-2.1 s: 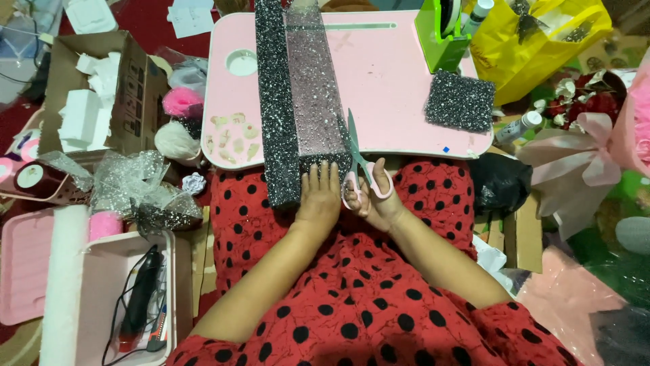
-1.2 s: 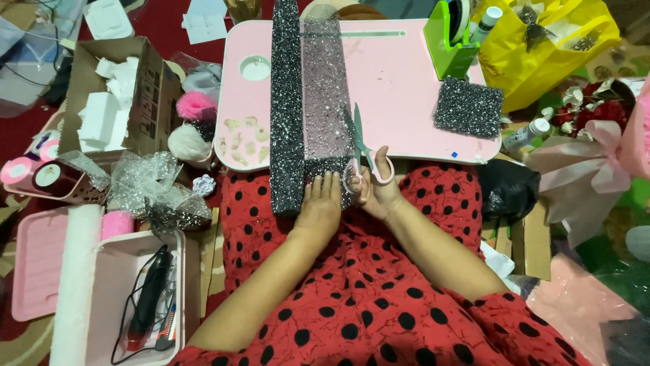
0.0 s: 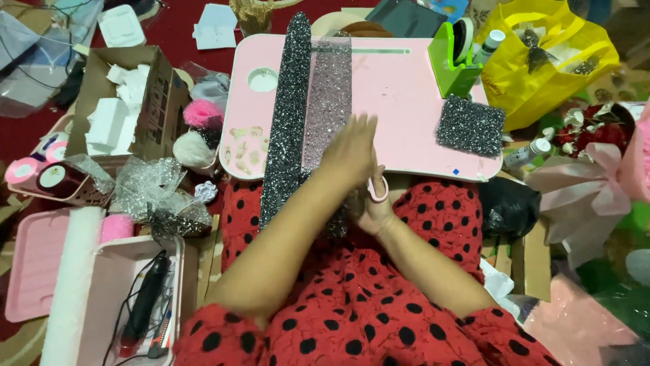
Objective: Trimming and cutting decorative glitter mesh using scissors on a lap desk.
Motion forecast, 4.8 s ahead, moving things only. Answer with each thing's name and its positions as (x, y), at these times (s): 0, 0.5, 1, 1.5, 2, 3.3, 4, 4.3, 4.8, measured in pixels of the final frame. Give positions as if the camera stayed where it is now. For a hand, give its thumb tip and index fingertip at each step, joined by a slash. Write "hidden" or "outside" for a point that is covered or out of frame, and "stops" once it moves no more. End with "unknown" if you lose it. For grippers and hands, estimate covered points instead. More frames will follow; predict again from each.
pink-handled scissors: (374, 185) (358, 164) (352, 161) (352, 154) (351, 151) (350, 123) (349, 103) (350, 101) (355, 86)
left hand: (366, 148)/(372, 121) (341, 136)/(330, 119) (338, 139)/(329, 121) (337, 138)/(328, 121) (335, 140)/(326, 123) (332, 144)/(324, 128) stops
right hand: (386, 156)/(344, 173) (382, 172)/(344, 189) (378, 169)/(338, 186) (376, 158)/(342, 177) (373, 153)/(343, 171) (373, 119)/(339, 145) (372, 97)/(344, 129) (367, 96)/(345, 126) (370, 82)/(348, 114)

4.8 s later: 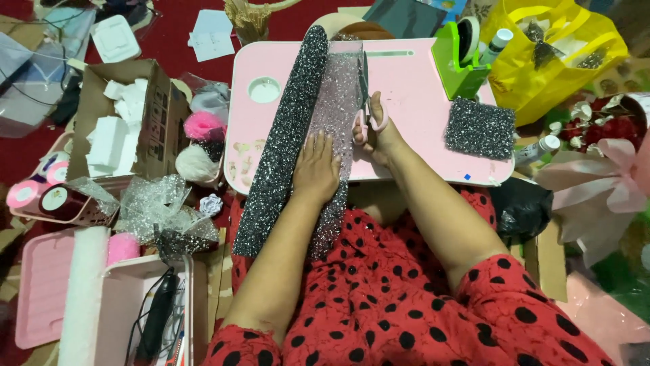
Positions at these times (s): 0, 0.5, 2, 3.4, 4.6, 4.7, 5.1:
pink-handled scissors: (365, 97) (368, 89) (418, 105) stops
cut piece of black glitter mesh: hidden hidden (337, 154) (451, 216) (367, 263) (367, 258) (379, 265)
left hand: (340, 157)/(330, 138) (340, 156)/(331, 138) (335, 166)/(314, 132) (359, 212)/(372, 196) (356, 242)/(370, 244) (349, 231)/(366, 238) (345, 213)/(364, 217)
right hand: (378, 91)/(356, 123) (383, 82)/(361, 111) (378, 152)/(383, 144) (535, 172)/(533, 158) (376, 261)/(380, 227) (378, 252)/(384, 224) (405, 270)/(409, 258)

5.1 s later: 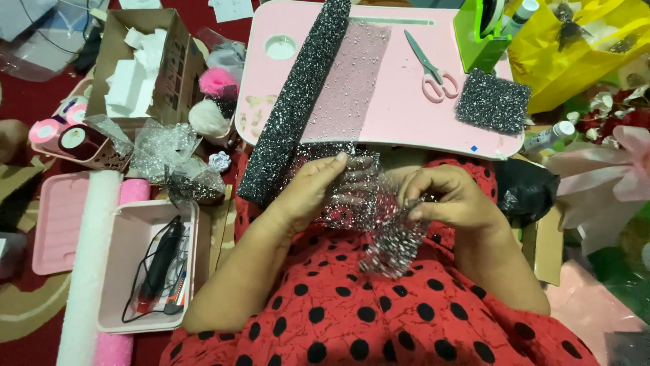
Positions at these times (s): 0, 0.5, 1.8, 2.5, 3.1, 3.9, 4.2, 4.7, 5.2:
cut piece of black glitter mesh: (376, 211) (371, 210) (359, 180) (366, 180) (384, 153) (359, 166) (358, 165) (357, 163) (374, 181)
left hand: (348, 156)/(366, 168) (359, 167)/(377, 180) (290, 158)/(306, 154) (286, 160)/(300, 158) (317, 161)/(324, 163) (323, 163)/(331, 162) (313, 162)/(328, 165) (326, 169)/(326, 163) (348, 186)/(353, 174)
right hand: (400, 217)/(406, 207) (374, 192)/(377, 184) (441, 167)/(457, 108) (445, 160)/(462, 113) (438, 171)/(411, 142) (393, 192)/(379, 151) (393, 202)/(378, 154) (407, 203)/(430, 117) (406, 179)/(433, 119)

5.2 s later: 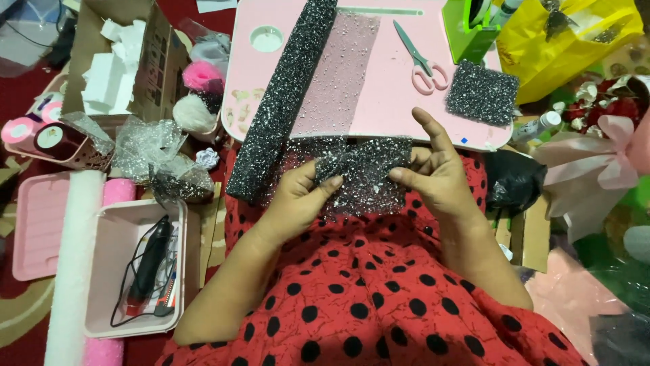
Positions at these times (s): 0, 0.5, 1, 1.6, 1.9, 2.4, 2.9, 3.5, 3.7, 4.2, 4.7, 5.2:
pink-handled scissors: (419, 61) (419, 61) (411, 63) (412, 109) (412, 123) (408, 130) (361, 184) (366, 181) (362, 185) (353, 190) (356, 182) (358, 184)
cut piece of black glitter mesh: (363, 177) (339, 162) (309, 159) (258, 134) (206, 130) (239, 122) (264, 127) (295, 141) (283, 141) stops
left hand: (336, 183)/(341, 171) (308, 166)/(311, 159) (283, 166)/(279, 159) (237, 161)/(234, 166) (186, 151)/(189, 168) (228, 150)/(226, 154) (237, 150)/(232, 145) (270, 147)/(254, 155) (257, 147)/(244, 161) (246, 146)/(250, 165) (249, 149)/(241, 139) (246, 149)/(237, 137)
right hand: (395, 174)/(420, 113) (428, 114)/(434, 84) (406, 78)/(416, 81) (414, 141)/(430, 137) (411, 151)/(430, 143) (398, 165)/(387, 155) (377, 184)/(350, 179) (400, 205)/(337, 207) (411, 209)/(336, 213) (402, 229)/(340, 228) (412, 214)/(334, 223) (380, 212)/(342, 217)

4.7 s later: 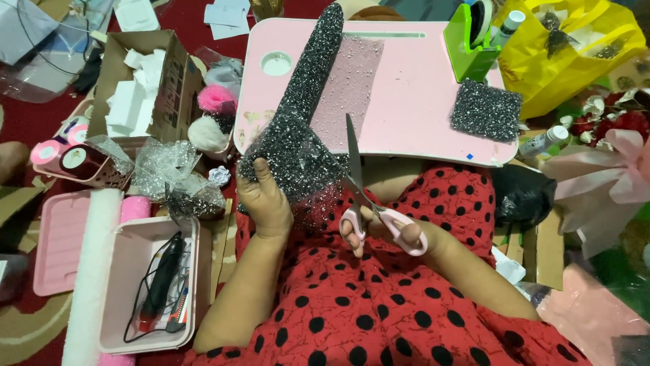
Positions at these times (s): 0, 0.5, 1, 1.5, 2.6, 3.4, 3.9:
pink-handled scissors: (366, 199) (367, 201) (366, 202) (361, 205) (395, 177) (385, 172) (457, 150)
cut piece of black glitter mesh: (292, 158) (294, 161) (300, 162) (297, 162) (318, 169) (352, 224) (369, 160)
left hand: (262, 167)/(254, 158) (259, 168)/(250, 156) (268, 163)/(254, 149) (271, 166)/(260, 152) (295, 172)/(297, 169) (353, 213)/(353, 196) (356, 209)/(328, 212)
right hand: (421, 230)/(344, 239) (389, 228)/(352, 234) (392, 225)/(352, 244) (396, 240)/(358, 246) (431, 222)/(382, 218) (365, 213)/(374, 194) (398, 168)/(415, 161)

